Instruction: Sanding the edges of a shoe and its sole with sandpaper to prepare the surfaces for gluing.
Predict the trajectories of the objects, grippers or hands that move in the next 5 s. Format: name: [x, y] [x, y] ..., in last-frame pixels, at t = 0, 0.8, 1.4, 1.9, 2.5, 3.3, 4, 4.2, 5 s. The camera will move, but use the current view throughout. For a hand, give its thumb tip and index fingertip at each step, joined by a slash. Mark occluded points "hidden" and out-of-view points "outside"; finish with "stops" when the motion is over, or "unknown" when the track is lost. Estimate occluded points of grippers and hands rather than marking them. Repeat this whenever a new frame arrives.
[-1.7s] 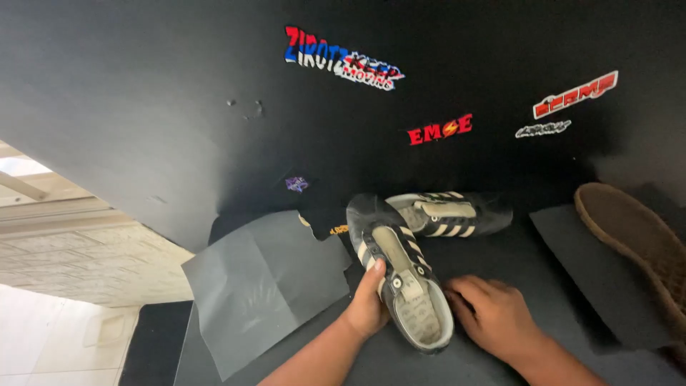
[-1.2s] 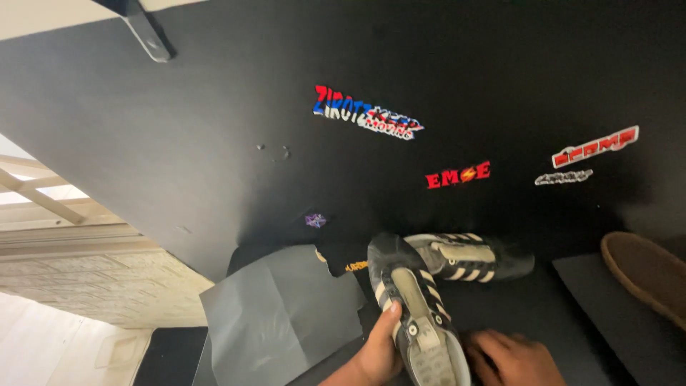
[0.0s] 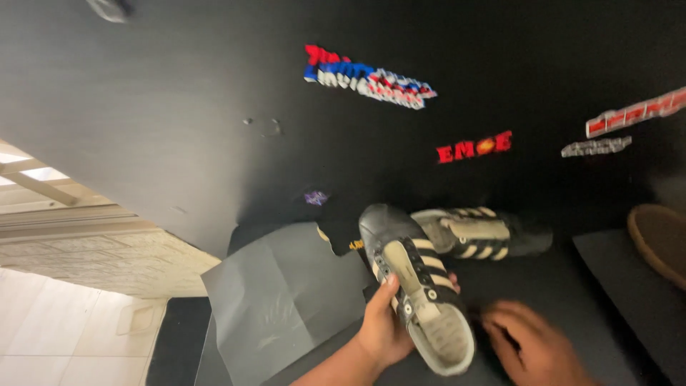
small piece of sandpaper: hidden [466, 350] [457, 352] [448, 358] [451, 352] [453, 338] [453, 325] [452, 340] [454, 321]
left hand: [395, 276]/[439, 265] [378, 259]/[432, 271] [383, 256]/[430, 281] [384, 255]/[428, 280] [385, 255]/[430, 282] stops
right hand: [489, 332]/[483, 317] [478, 357]/[470, 349] [467, 356]/[461, 350] [457, 363]/[451, 357] [462, 359]/[454, 350] [462, 338]/[454, 332] [461, 326]/[455, 321] [461, 338]/[450, 334] [460, 321]/[455, 319]

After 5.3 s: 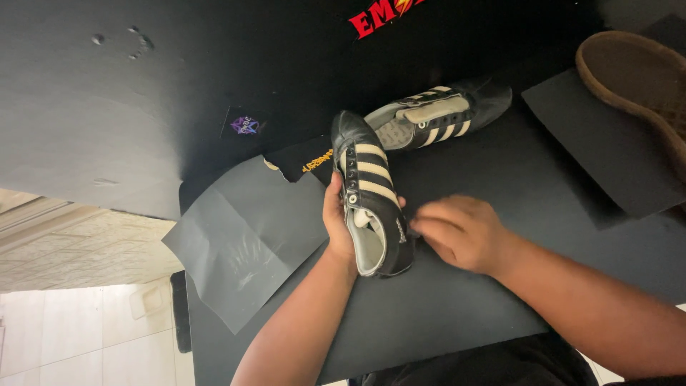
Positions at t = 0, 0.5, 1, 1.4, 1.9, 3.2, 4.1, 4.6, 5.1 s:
black shoe with white stripes: [371, 193] [370, 193] [369, 193] [370, 194] [370, 194] [368, 195] [378, 198] [382, 201] [380, 204]
small piece of sandpaper: [413, 231] [414, 235] [415, 238] [416, 229] [414, 259] [433, 218] [423, 230] [420, 237] [421, 246]
left hand: [335, 172]/[384, 186] [332, 169]/[385, 184] [332, 170]/[383, 183] [333, 171]/[385, 183] [333, 167]/[383, 180] [329, 174]/[385, 173] [332, 182]/[389, 173] [352, 172]/[394, 170] [353, 178]/[372, 164]
right hand: [419, 223]/[415, 226] [419, 232]/[416, 235] [420, 235]/[416, 237] [419, 227]/[421, 231] [422, 260]/[415, 261] [440, 216]/[432, 216] [425, 231]/[425, 225] [421, 237]/[419, 234] [420, 244]/[417, 229]

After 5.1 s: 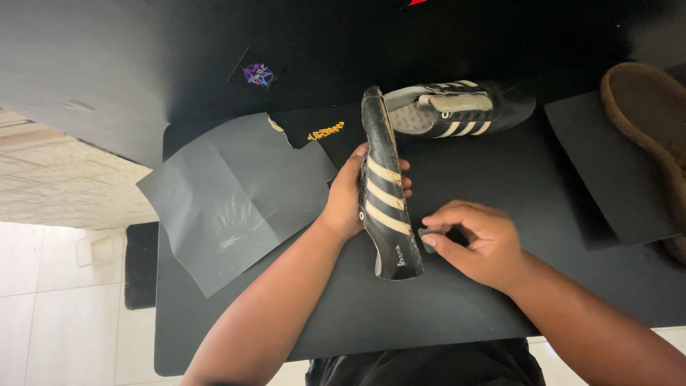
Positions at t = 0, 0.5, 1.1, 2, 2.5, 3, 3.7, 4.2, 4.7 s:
small piece of sandpaper: [427, 238] [421, 250] [420, 242] [421, 258] [421, 247] [421, 264] [420, 263] [420, 270] [424, 252]
right hand: [425, 236]/[426, 221] [420, 240]/[436, 259] [422, 239]/[441, 260] [424, 254]/[444, 271] [425, 246]/[441, 263] [423, 259]/[441, 273] [420, 266]/[437, 269] [420, 279]/[433, 275] [424, 255]/[438, 263]

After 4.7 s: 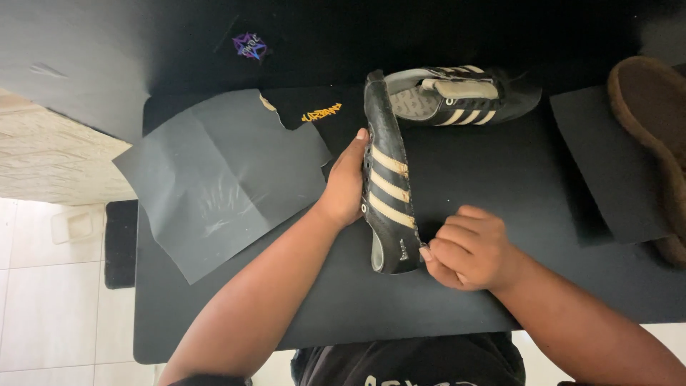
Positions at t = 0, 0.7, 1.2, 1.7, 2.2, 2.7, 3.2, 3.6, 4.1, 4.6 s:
small piece of sandpaper: [423, 247] [424, 246] [420, 261] [423, 236] [421, 233] [421, 251] [425, 228] [425, 226] [421, 255] [428, 234]
right hand: [424, 250]/[437, 258] [424, 250]/[438, 258] [420, 261]/[433, 268] [425, 239]/[437, 251] [424, 234]/[440, 249] [424, 248]/[437, 260] [428, 230]/[440, 247] [427, 226]/[440, 244] [427, 252]/[440, 261] [433, 239]/[445, 248]

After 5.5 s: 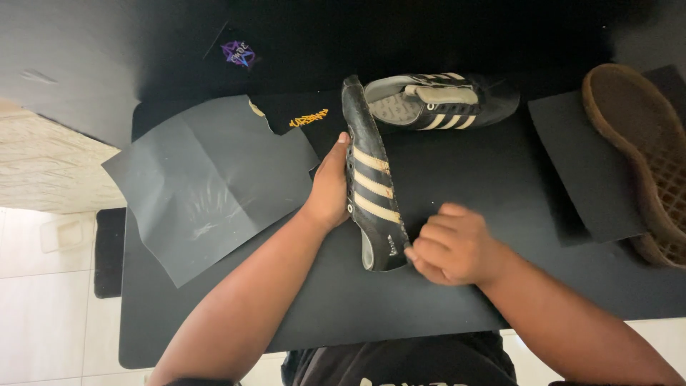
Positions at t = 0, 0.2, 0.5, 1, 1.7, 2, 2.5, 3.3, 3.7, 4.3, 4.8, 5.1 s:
small piece of sandpaper: [407, 248] [407, 255] [408, 248] [411, 240] [410, 242] [411, 237] [405, 252] [419, 231] [422, 205] [425, 191] stops
right hand: [411, 249]/[425, 256] [412, 251]/[427, 259] [411, 250]/[427, 257] [414, 243]/[429, 252] [412, 246]/[425, 255] [416, 239]/[428, 250] [410, 253]/[422, 263] [422, 234]/[435, 248] [426, 205]/[433, 218] [423, 192]/[427, 186] [426, 191]/[432, 183] [434, 185]/[437, 178]

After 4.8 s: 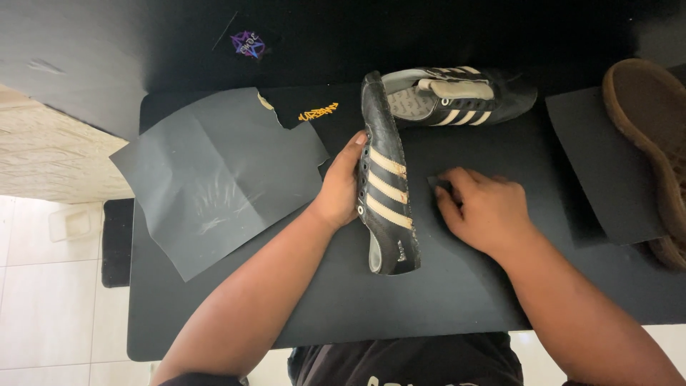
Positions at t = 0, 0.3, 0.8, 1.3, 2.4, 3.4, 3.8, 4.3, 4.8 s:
black shoe with white stripes: [387, 178] [388, 177] [399, 175] [392, 173] [363, 126] [363, 153] [366, 156] [362, 149] [360, 144]
small piece of sandpaper: [437, 183] [437, 187] [443, 188] [443, 188] [441, 188] [474, 173] [446, 219] [480, 179] [460, 171]
left hand: [367, 137]/[380, 150] [368, 137]/[377, 151] [376, 140]/[388, 139] [360, 131]/[388, 137] [337, 130]/[394, 124] [342, 153]/[392, 136] [341, 148]/[397, 139] [369, 161]/[380, 128] [383, 156]/[376, 119]
right hand: [437, 189]/[444, 180] [446, 182]/[448, 176] [453, 216]/[449, 190] [412, 277]/[413, 244] [446, 200]/[445, 175] [484, 175]/[480, 170] [460, 216]/[454, 207] [499, 173]/[486, 169] [458, 166]/[458, 163]

